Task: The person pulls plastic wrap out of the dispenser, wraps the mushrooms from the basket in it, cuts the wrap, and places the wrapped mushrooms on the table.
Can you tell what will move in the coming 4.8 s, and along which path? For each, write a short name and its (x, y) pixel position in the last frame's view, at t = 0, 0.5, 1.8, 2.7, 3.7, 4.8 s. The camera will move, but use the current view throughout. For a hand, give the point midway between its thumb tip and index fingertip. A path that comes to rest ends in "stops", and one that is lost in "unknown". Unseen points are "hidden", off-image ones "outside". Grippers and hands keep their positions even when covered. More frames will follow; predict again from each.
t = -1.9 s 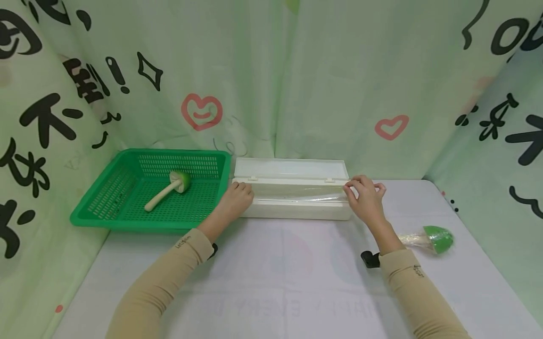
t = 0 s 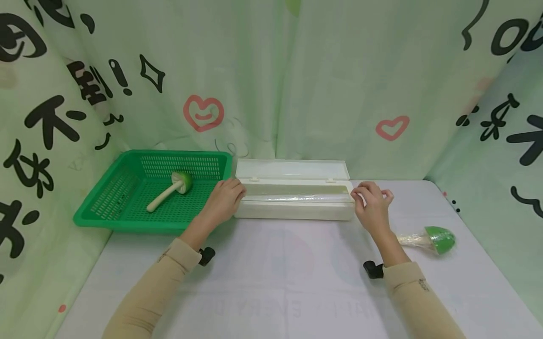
clear plastic wrap sheet: (297, 197) (298, 200) (297, 193) (300, 190) (299, 188) (301, 185)
left hand: (253, 193) (250, 199) (247, 188) (246, 177) (244, 178) (243, 171)
right hand: (358, 193) (360, 205) (365, 190) (373, 183) (372, 174) (378, 167)

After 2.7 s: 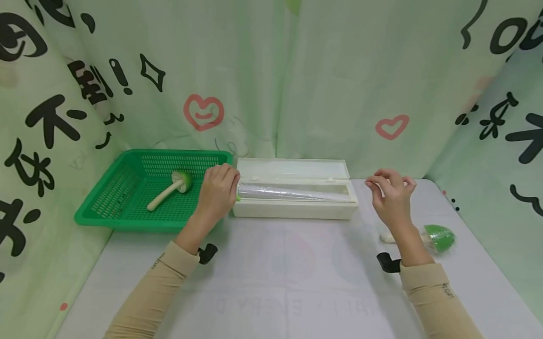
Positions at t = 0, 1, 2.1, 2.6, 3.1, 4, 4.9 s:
clear plastic wrap sheet: (300, 188) (299, 187) (301, 183) (302, 181) (302, 180) (307, 178) (309, 178)
left hand: (247, 176) (245, 177) (243, 170) (243, 166) (242, 162) (249, 162) (251, 162)
right hand: (373, 181) (371, 173) (377, 166) (382, 163) (387, 158) (400, 155) (405, 155)

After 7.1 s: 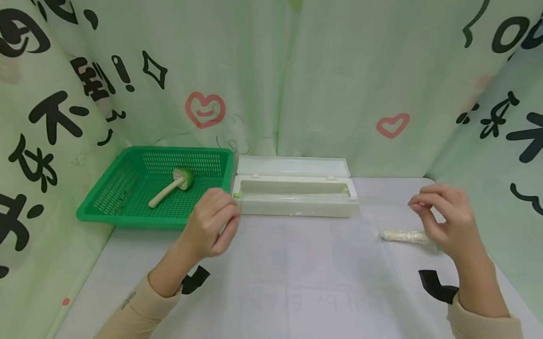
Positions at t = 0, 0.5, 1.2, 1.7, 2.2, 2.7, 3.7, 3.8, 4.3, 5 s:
green-capped toy mushroom: (176, 184) (176, 184) (176, 184) (176, 184) (176, 184) (176, 184) (176, 185) (176, 184) (181, 168) (279, 200)
clear plastic wrap sheet: (311, 202) (306, 242) (302, 249) (299, 252) stops
left hand: (245, 215) (248, 281) (246, 295) (250, 294) unknown
right hand: (416, 206) (388, 277) (370, 296) (368, 293) (363, 288) stops

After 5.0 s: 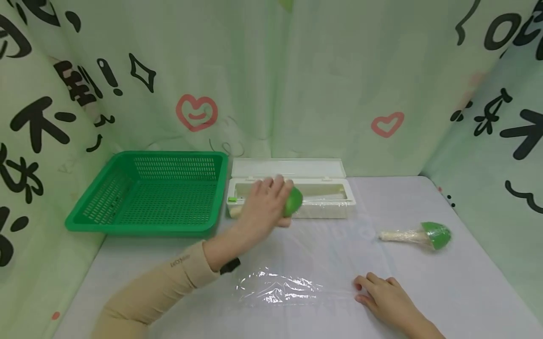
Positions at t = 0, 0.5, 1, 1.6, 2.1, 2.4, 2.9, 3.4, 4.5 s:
green-capped toy mushroom: (273, 204) (314, 269) (310, 269) (310, 271) (311, 271) (311, 271) (307, 256) (303, 243) (299, 234)
clear plastic wrap sheet: (294, 255) (294, 255) (294, 255) (294, 255) (298, 254) (299, 253) (301, 245) (298, 235) (294, 229)
left hand: (297, 202) (339, 265) (335, 268) (325, 269) (279, 292) (270, 285) (264, 268) (261, 243) (271, 231)
right hand: (362, 290) (362, 291) (362, 291) (360, 291) (359, 296) (359, 290) (361, 274) (355, 242) (329, 226)

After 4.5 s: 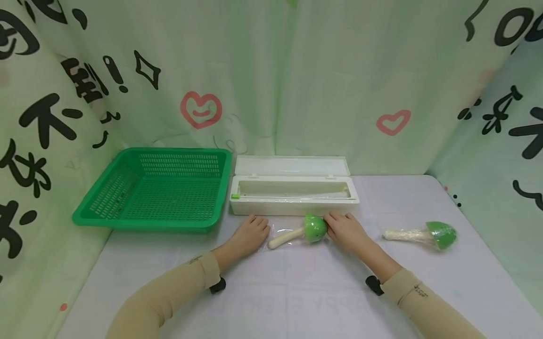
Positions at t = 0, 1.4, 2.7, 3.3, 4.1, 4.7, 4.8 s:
green-capped toy mushroom: (301, 232) (298, 232) (303, 231) (301, 225) (301, 219) stops
clear plastic wrap sheet: (296, 227) (295, 225) (297, 222) (295, 216) (295, 210) stops
left hand: (273, 229) (293, 237) (289, 230) (291, 226) (309, 217) stops
right hand: (332, 224) (319, 228) (324, 230) (321, 223) stops

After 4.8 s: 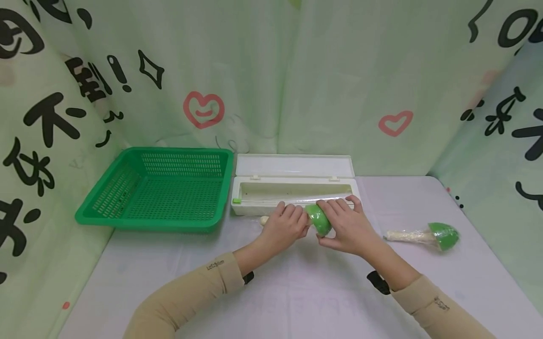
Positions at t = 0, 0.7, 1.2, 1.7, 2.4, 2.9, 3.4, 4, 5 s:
green-capped toy mushroom: (303, 220) (305, 224) (309, 225) (310, 224) (313, 225) (313, 227) (314, 231) (316, 239) (321, 256)
clear plastic wrap sheet: (298, 209) (299, 212) (302, 215) (302, 215) (302, 216) (302, 218) (302, 221) (302, 228) (304, 240)
left hand: (311, 217) (313, 221) (299, 224) (283, 213) (288, 221) (287, 224) (286, 229) (287, 238) (289, 254)
right hand: (324, 220) (327, 223) (330, 223) (332, 222) (335, 223) (336, 225) (338, 229) (341, 236) (347, 250)

